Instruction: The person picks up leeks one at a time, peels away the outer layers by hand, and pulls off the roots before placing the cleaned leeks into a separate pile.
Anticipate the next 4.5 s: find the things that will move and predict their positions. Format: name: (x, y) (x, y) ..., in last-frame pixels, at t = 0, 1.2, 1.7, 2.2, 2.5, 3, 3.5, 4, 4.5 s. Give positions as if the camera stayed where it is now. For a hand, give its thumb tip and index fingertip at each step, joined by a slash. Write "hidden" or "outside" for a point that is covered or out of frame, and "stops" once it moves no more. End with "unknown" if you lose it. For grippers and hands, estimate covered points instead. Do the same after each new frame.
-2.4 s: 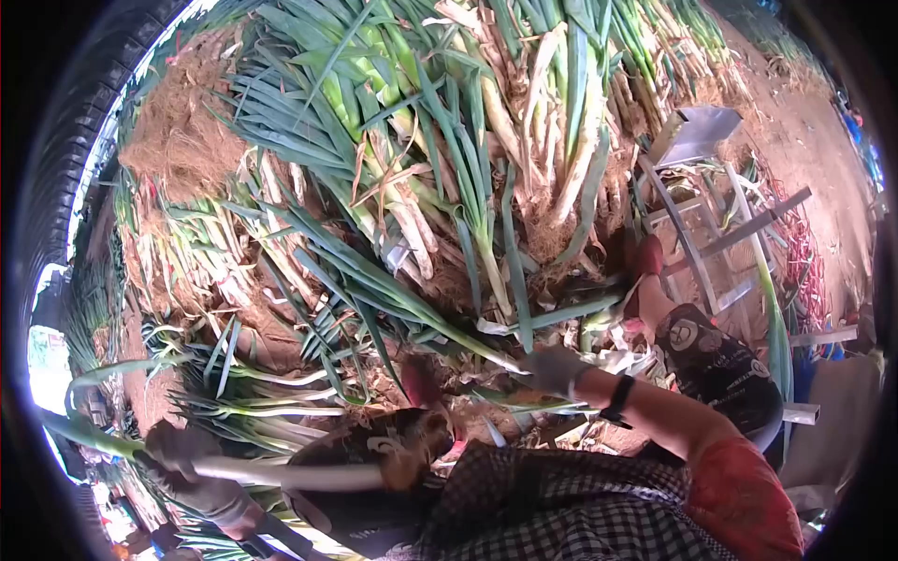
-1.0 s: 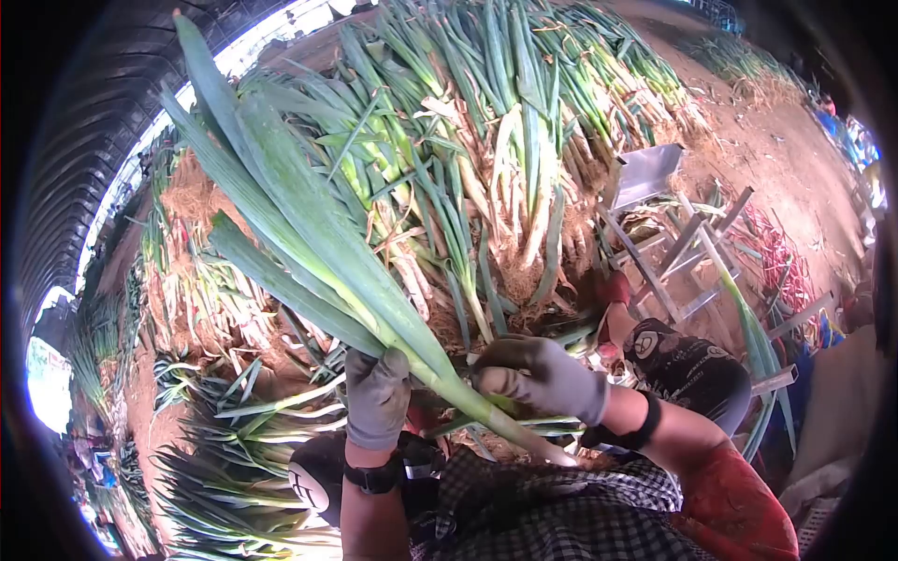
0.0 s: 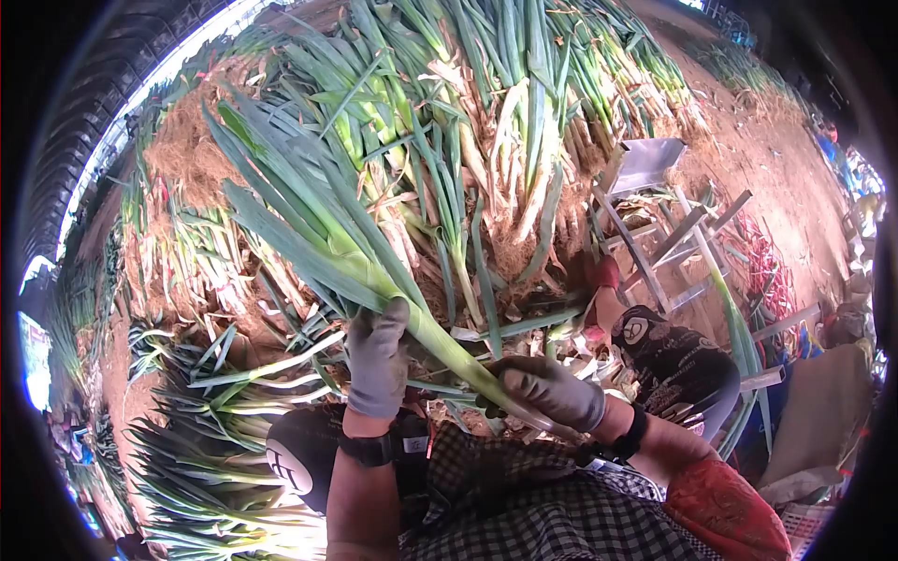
leek with broad green leaves: (393, 297) (285, 355) (251, 363) (261, 332) (265, 332) (268, 331) (295, 287) (332, 251) (413, 164)
left hand: (400, 299)/(408, 290) (305, 336)/(359, 346) (204, 344)/(258, 347) (248, 339)/(296, 337) (270, 332)/(323, 346) (273, 333)/(329, 351) (314, 294)/(353, 284) (344, 258)/(348, 257) (457, 320)/(470, 326)
right hand: (510, 375)/(486, 380) (458, 339)/(454, 327) (608, 295)/(615, 291) (433, 378)/(429, 382) (419, 353)/(411, 347) (428, 374)/(436, 363) (462, 397)/(451, 357) (492, 361)/(500, 329) (579, 318)/(556, 304)

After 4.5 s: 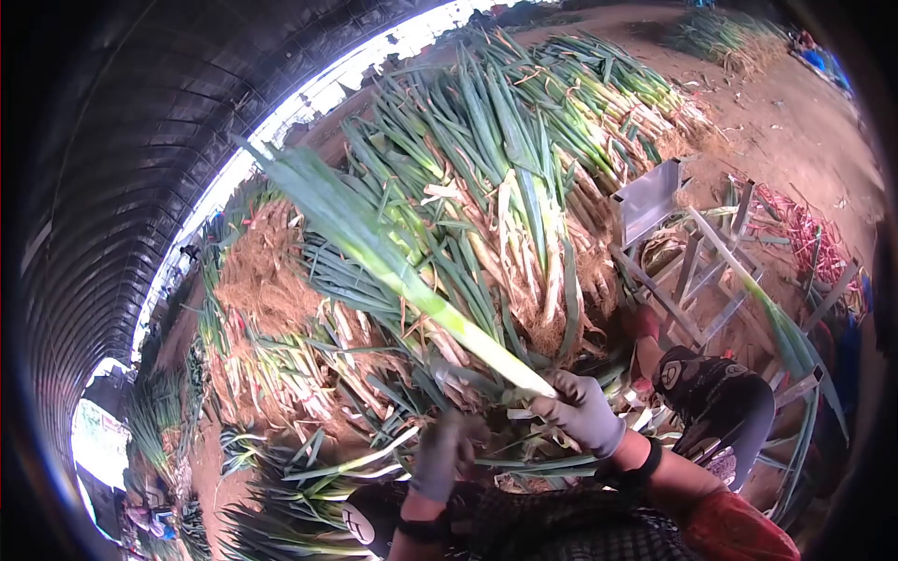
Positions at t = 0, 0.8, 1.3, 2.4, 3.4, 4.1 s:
leek with broad green leaves: (421, 295) (415, 313) (406, 310) (349, 367) (310, 402) (300, 409)
left hand: (456, 415)/(474, 416) (486, 380)/(494, 375) (425, 330)/(435, 319) (345, 386)/(383, 333) (305, 387)/(314, 356) (299, 402)/(309, 369)
right hand: (534, 404)/(526, 393) (547, 393)/(542, 403) (536, 394)/(530, 420) (521, 409)/(511, 430) (453, 335)/(450, 339) (403, 348)/(411, 349)

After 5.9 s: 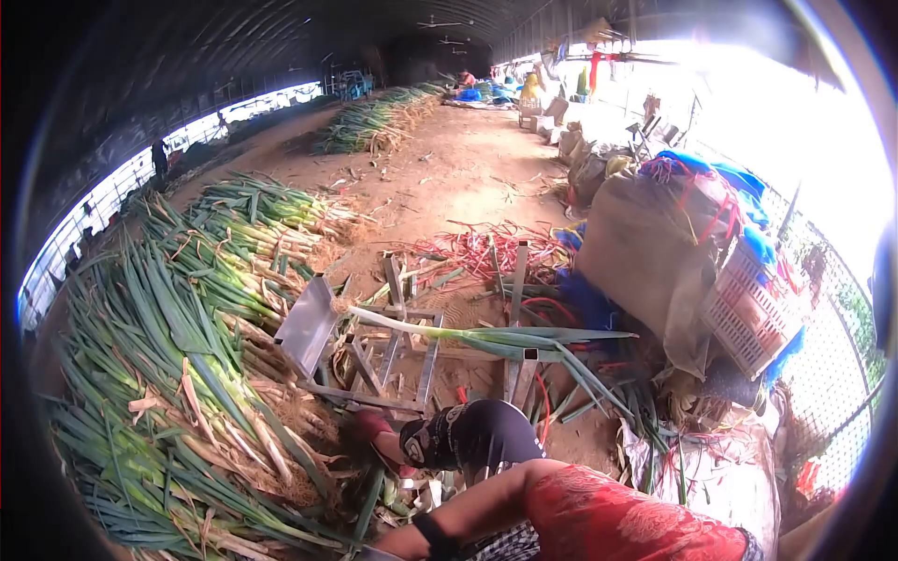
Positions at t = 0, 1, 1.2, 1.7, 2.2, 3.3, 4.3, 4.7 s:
leek with broad green leaves: hidden hidden hidden (102, 392) (423, 251) (488, 351) stops
leek with drooping leaf: hidden hidden hidden hidden hidden (180, 518) outside outside

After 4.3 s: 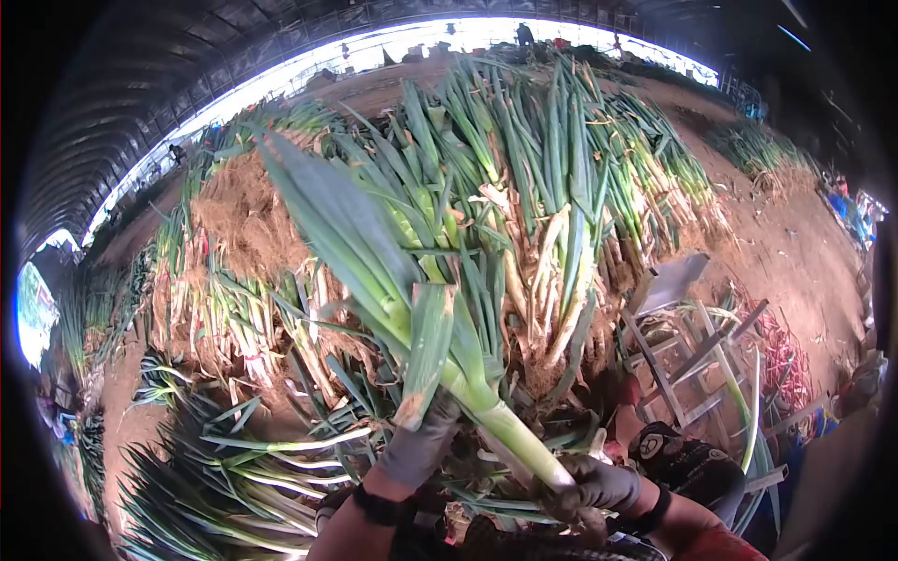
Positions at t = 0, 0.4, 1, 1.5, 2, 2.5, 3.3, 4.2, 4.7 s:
leek with drooping leaf: (456, 376) (482, 368) (470, 339) (558, 326) (440, 311) (398, 382) (452, 349) (474, 352) (468, 368)
left hand: (448, 389)/(459, 379) (509, 414)/(515, 392) (465, 383)/(457, 370) (507, 473)/(508, 448) (458, 361)/(482, 355) (546, 478)/(540, 478) (492, 430)/(490, 431) (502, 418)/(530, 386) (457, 444)/(471, 425)
right hand: (556, 499)/(536, 487) (567, 485)/(542, 478) (556, 483)/(563, 455) (635, 447)/(598, 455) (560, 490)/(530, 496) (568, 520)/(529, 545) (581, 502)/(546, 487) (588, 501)/(559, 533) (604, 498)/(564, 531)

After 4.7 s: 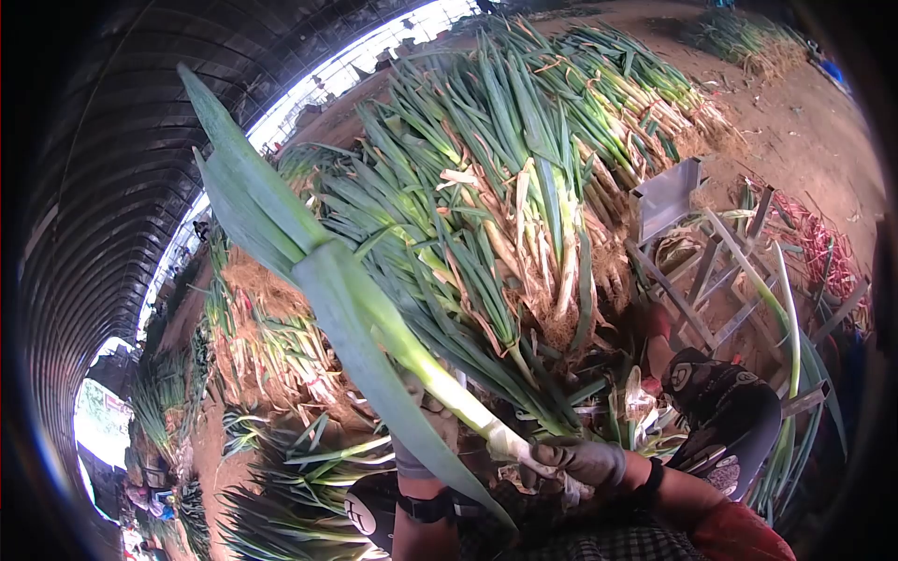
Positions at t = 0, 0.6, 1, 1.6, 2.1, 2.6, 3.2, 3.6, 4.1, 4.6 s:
leek with drooping leaf: (393, 337) (401, 323) (374, 372) (326, 393) (348, 407) (348, 403) (339, 410) (344, 421) (369, 390) (351, 411)
left hand: (409, 399)/(419, 382) (453, 387)/(453, 379) (359, 368)/(358, 332) (322, 394)/(326, 365) (322, 407)/(357, 365) (321, 405)/(354, 368) (313, 386)/(330, 373) (306, 404)/(330, 404) (344, 377)/(364, 371) (311, 374)/(324, 372)
right hand: (547, 441)/(524, 476) (541, 442)/(527, 468) (525, 439)/(543, 408) (593, 339)/(579, 323) (416, 354)/(431, 353) (405, 413)/(422, 411) (513, 478)/(515, 493) (512, 438)/(502, 407) (442, 464)/(449, 443) (569, 525)/(578, 517)

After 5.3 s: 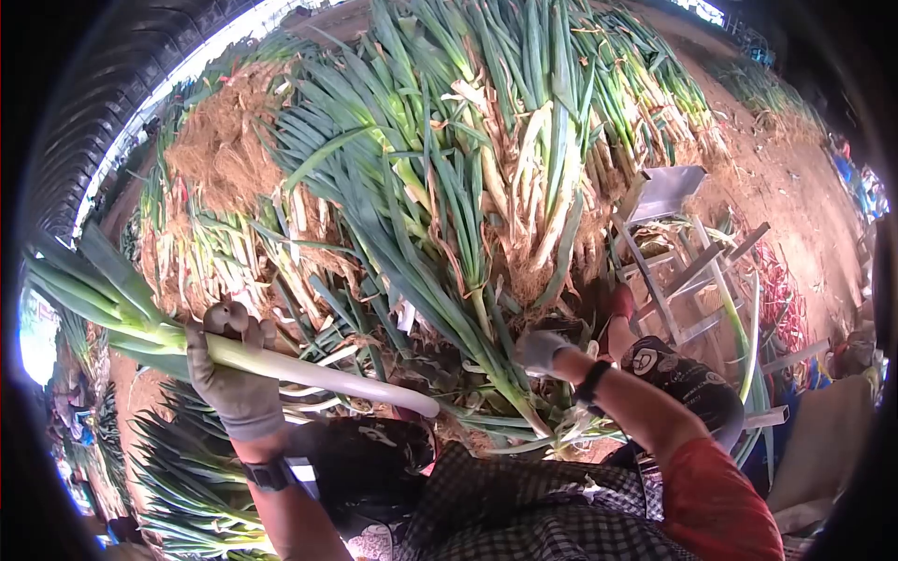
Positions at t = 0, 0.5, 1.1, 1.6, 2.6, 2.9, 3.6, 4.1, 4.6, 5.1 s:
leek with drooping leaf: (217, 351) (280, 350) (392, 345) (375, 348) (184, 344) (156, 466) (226, 391) (270, 425) (272, 415) (260, 402)
leek with straight dark leaves: (484, 358) (471, 355) (455, 350) (434, 343) (195, 327) (162, 449) (232, 382) (274, 414) (273, 405) (263, 390)
left hand: (193, 325)/(215, 317) (285, 329)/(298, 329) (451, 356)/(441, 339) (419, 341)/(414, 328) (167, 299)/(170, 301) (129, 435)/(130, 440) (209, 362)/(214, 365) (261, 407)/(268, 406) (256, 398)/(263, 398) (245, 391)/(257, 383)
right hand: (513, 365)/(520, 358) (474, 376)/(479, 361) (476, 372)/(476, 366) (561, 445)/(550, 389) (635, 467)/(635, 464) (567, 434)/(578, 428) (484, 393)/(481, 374) (397, 375)/(399, 365) (333, 354)/(331, 346) (304, 382)/(307, 373)

